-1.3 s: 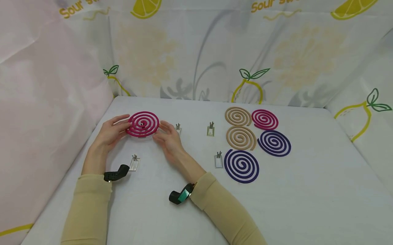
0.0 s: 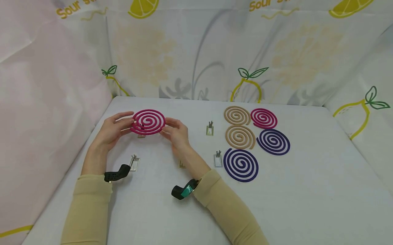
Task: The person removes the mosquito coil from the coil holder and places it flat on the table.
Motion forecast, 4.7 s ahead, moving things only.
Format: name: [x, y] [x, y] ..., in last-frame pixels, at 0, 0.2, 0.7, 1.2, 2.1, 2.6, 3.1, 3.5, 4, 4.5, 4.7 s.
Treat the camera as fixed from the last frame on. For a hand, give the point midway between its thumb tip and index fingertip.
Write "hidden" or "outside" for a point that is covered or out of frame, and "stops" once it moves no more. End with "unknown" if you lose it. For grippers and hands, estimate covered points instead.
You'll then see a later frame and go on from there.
pink spiral mosquito coil: [148, 122] [150, 122] [154, 120] [165, 122] [185, 126] [195, 129] [210, 134] [222, 138] [239, 143] [256, 149] [262, 151]
left hand: [129, 115] [130, 115] [134, 114] [146, 115] [167, 120] [177, 123] [192, 128] [204, 132] [222, 136] [239, 143] [243, 145]
right hand: [160, 122] [162, 121] [165, 119] [176, 121] [196, 126] [207, 130] [223, 133] [235, 136] [253, 141] [269, 145] [274, 147]

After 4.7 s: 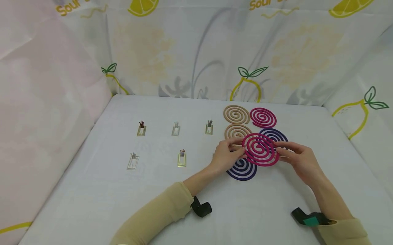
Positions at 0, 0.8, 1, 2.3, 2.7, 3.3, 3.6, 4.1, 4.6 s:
pink spiral mosquito coil: [261, 150] [270, 154] [271, 155] [279, 165] [280, 167] [281, 169] stops
left hand: [242, 144] [252, 148] [254, 149] [266, 169] [269, 172] stops
right hand: [273, 146] [283, 149] [284, 150] [288, 155] stops

